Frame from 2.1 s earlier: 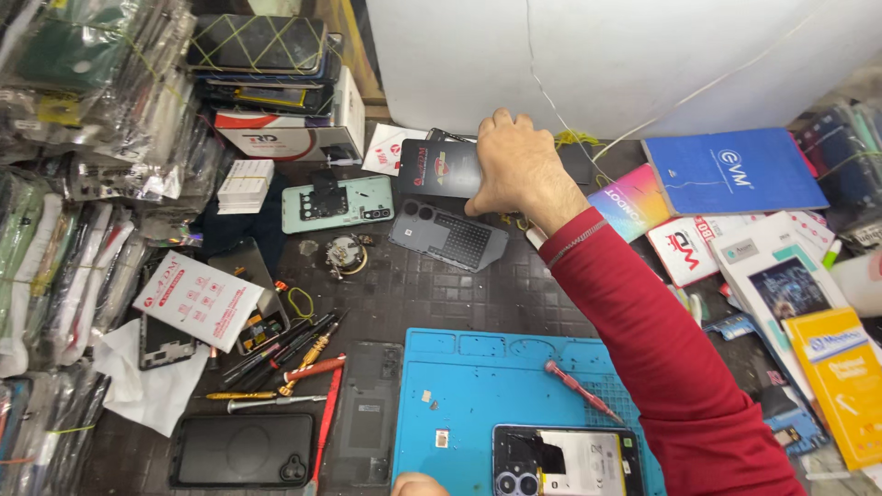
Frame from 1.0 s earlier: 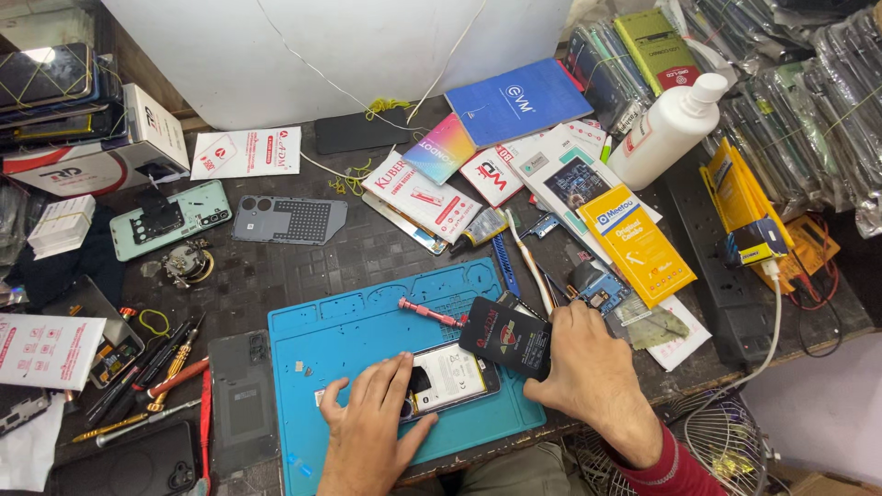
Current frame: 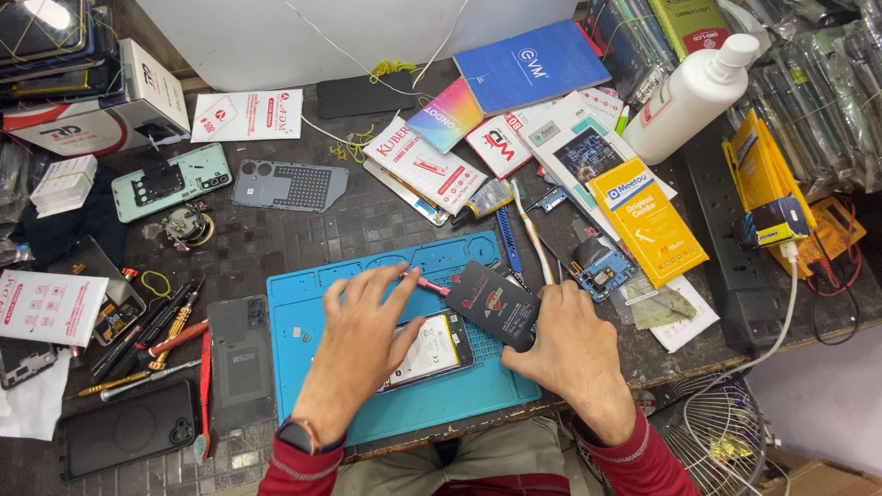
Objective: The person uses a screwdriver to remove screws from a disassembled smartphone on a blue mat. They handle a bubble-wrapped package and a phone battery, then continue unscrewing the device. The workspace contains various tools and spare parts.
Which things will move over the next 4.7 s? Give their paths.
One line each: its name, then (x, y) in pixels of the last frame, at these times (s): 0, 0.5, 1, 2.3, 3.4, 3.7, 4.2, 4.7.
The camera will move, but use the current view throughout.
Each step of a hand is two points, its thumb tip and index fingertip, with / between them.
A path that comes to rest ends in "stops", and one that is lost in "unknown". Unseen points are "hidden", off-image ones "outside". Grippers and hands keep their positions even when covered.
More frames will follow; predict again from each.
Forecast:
black replacement display panel: (496, 306) (497, 300) (505, 298) (484, 259) stops
pink precision screwdriver: (433, 287) (413, 270) (368, 249) stops
left hand: (421, 329)/(412, 277) (391, 269)/(391, 258) (374, 253)/(356, 229) (468, 251)/(478, 244) (473, 253)/(478, 247) stops
right hand: (512, 351)/(548, 302) (504, 346)/(537, 286) (504, 335)/(545, 291) (586, 366)/(580, 339) (589, 352)/(581, 328) (586, 354)/(578, 328) (581, 362)/(573, 330) (577, 359)/(577, 328)

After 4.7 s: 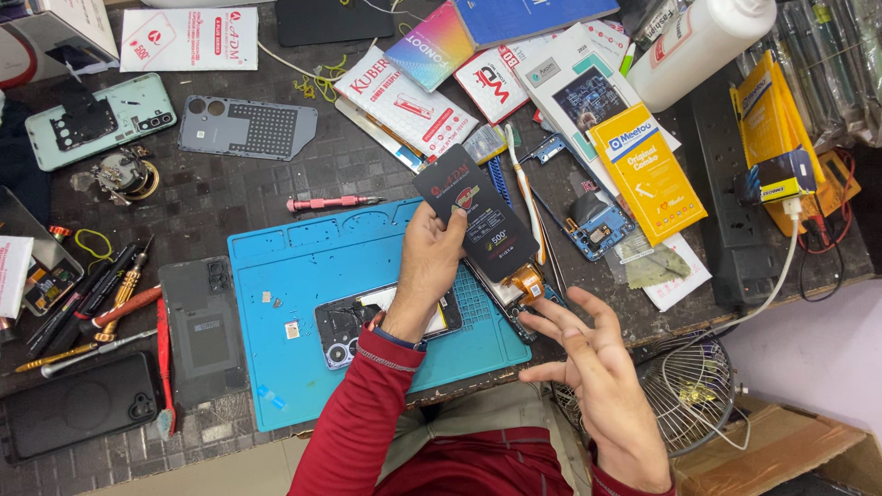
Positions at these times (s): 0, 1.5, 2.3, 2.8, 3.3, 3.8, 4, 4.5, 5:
black replacement display panel: (475, 214) (476, 212) (475, 213) (478, 213) (478, 212) (479, 212) (479, 213) (477, 206) (552, 290)
left hand: (462, 209)/(466, 200) (463, 209)/(466, 200) (463, 210)/(465, 200) (465, 209)/(467, 199) (466, 210)/(467, 199) (466, 210)/(467, 199) (467, 210)/(468, 198) (456, 204)/(463, 194) (531, 296)/(533, 261)
right hand: (572, 323)/(569, 290) (569, 325)/(565, 292) (572, 315)/(564, 289) (567, 317)/(565, 287) (570, 322)/(565, 290) (564, 316)/(562, 289) (562, 318)/(563, 288) (566, 339)/(583, 302) (582, 377)/(596, 328)

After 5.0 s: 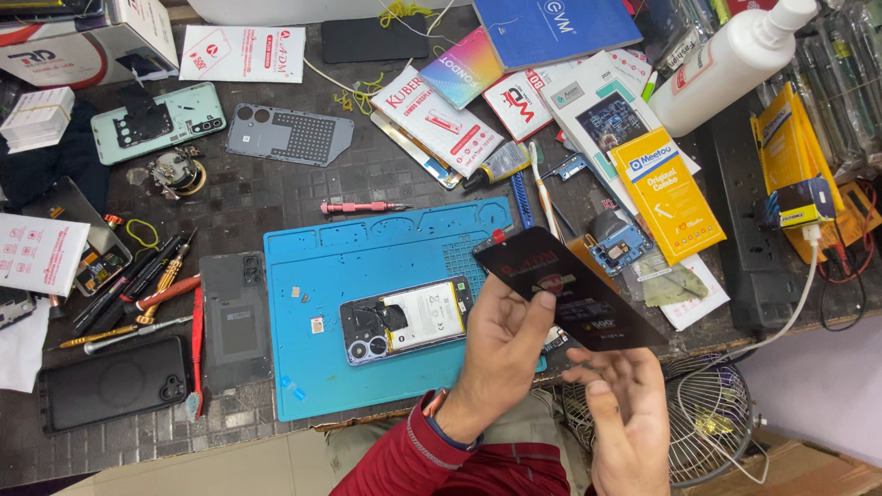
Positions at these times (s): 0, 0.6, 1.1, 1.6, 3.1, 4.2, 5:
black replacement display panel: (568, 289) (567, 321) (587, 335) (605, 321) (635, 319) (731, 306) (843, 247)
white padded sleeve with red print: (39, 254) (39, 254) (39, 254) (39, 254) hidden (444, 302) (520, 338)
left hand: (547, 294)/(550, 261) (555, 328)/(557, 287) (557, 355)/(569, 315) (486, 352)/(467, 298) outside (399, 383)/(463, 283) (502, 348)/(552, 301)
right hand: (594, 378)/(610, 333) (583, 376)/(588, 343) (573, 362)/(584, 328) (580, 348)/(594, 309) (648, 317)/(593, 304) (716, 306)/(694, 311) (845, 267)/(819, 266)

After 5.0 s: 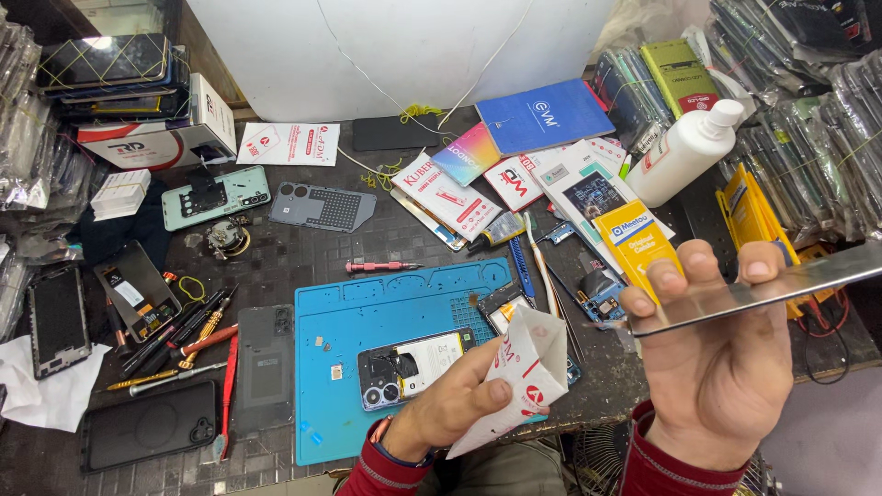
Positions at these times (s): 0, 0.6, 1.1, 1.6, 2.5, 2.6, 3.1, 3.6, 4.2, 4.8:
black replacement display panel: (758, 292) (685, 287) (641, 262) (625, 316) (497, 314) (497, 312) hidden hidden hidden hidden
white padded sleeve with red print: (515, 379) (509, 388) (507, 397) (504, 390) (496, 365) (496, 363) (741, 86) hidden hidden hidden
left hand: (497, 380)/(546, 349) (479, 382)/(557, 351) (479, 402)/(549, 384) (477, 411)/(552, 367) (453, 375)/(534, 311) (454, 377)/(533, 300) (354, 373)/(427, 327) (265, 413)/(312, 386) (263, 414)/(295, 393) (243, 433)/(329, 385)
right hand: (762, 307)/(744, 308) (645, 309)/(647, 302) (628, 305)/(620, 271) (606, 327)/(597, 302) (525, 399)/(542, 319) (519, 398)/(520, 323) (742, 147)/(715, 120) (688, 0)/outside (677, 54)/(683, 42) (742, 407)/(698, 356)

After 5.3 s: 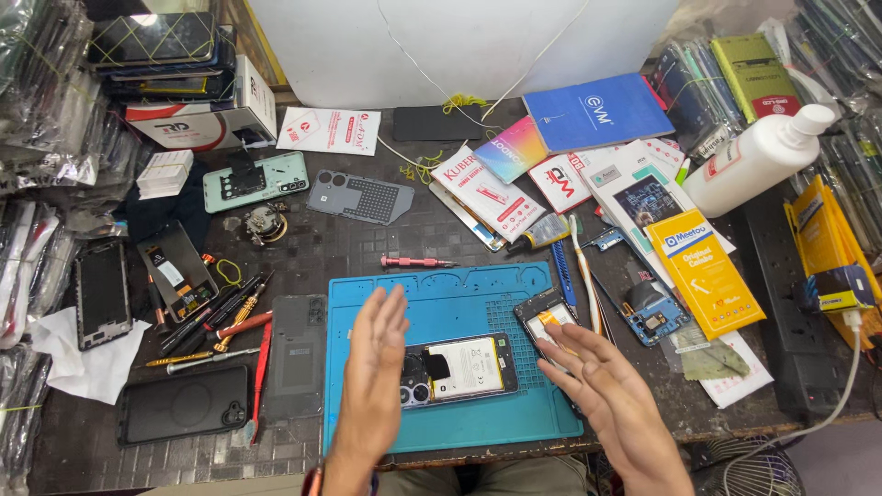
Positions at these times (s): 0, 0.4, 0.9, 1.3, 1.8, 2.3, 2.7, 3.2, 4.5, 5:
black phone chassis with orange flex cable: (555, 338) (555, 338) (555, 338) (555, 338) (557, 348) (560, 353) (559, 352) (552, 359) (514, 422) (512, 415)
left hand: (392, 325)/(380, 284) (346, 205)/(372, 197) (537, 490)/(540, 487) (437, 439)/(437, 428) (416, 422)/(414, 413) (412, 418)/(409, 410) (414, 420)/(412, 412) (492, 416)/(485, 381) (454, 384)/(539, 401) (481, 390)/(540, 401)
right hand: (587, 357)/(565, 327) (579, 383)/(566, 365) (611, 420)/(606, 406) (564, 419)/(578, 386) (558, 415)/(618, 368) (559, 413)/(610, 365) (559, 409)/(612, 362) (552, 420)/(606, 369) (578, 414)/(552, 355) (532, 390)/(538, 359)

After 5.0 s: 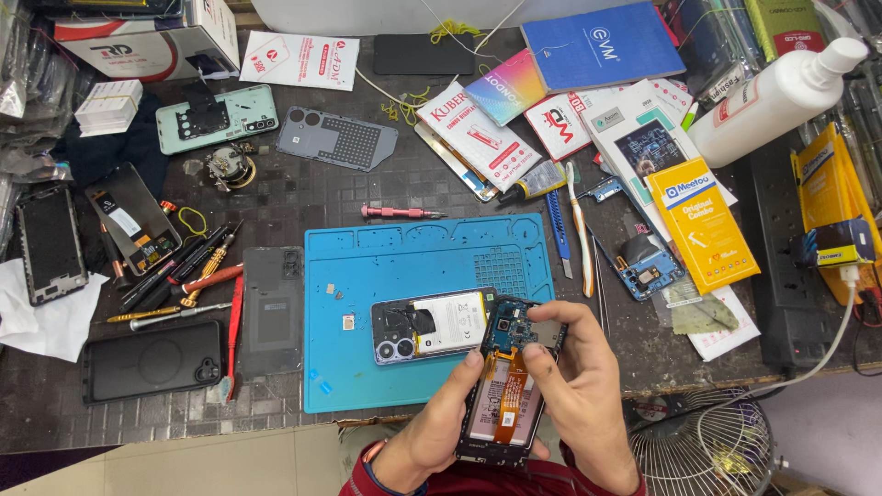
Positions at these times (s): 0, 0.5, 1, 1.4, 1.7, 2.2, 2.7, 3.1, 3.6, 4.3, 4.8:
black phone chassis with orange flex cable: (513, 382) (513, 379) (514, 379) (515, 381) (516, 377) (517, 377) (393, 230) (312, 69) (312, 46) (306, 39) (306, 39)
left hand: (473, 346)/(533, 357) (508, 385)/(527, 342) (516, 387)/(525, 339) (518, 386)/(528, 338) (510, 387)/(522, 337) (512, 397)/(526, 332) (389, 233)/(408, 212) (320, 58)/(312, 61) (326, 40)/(308, 41) (380, 104)/(367, 87) (379, 338)/(383, 318)
right hand: (526, 347)/(534, 315) (522, 346)/(536, 316) (521, 346)/(538, 316) (521, 346)/(548, 310) (529, 348)/(556, 289) (522, 371)/(559, 289) (578, 342)/(605, 316) (571, 344)/(599, 331) (568, 344)/(592, 332) stops

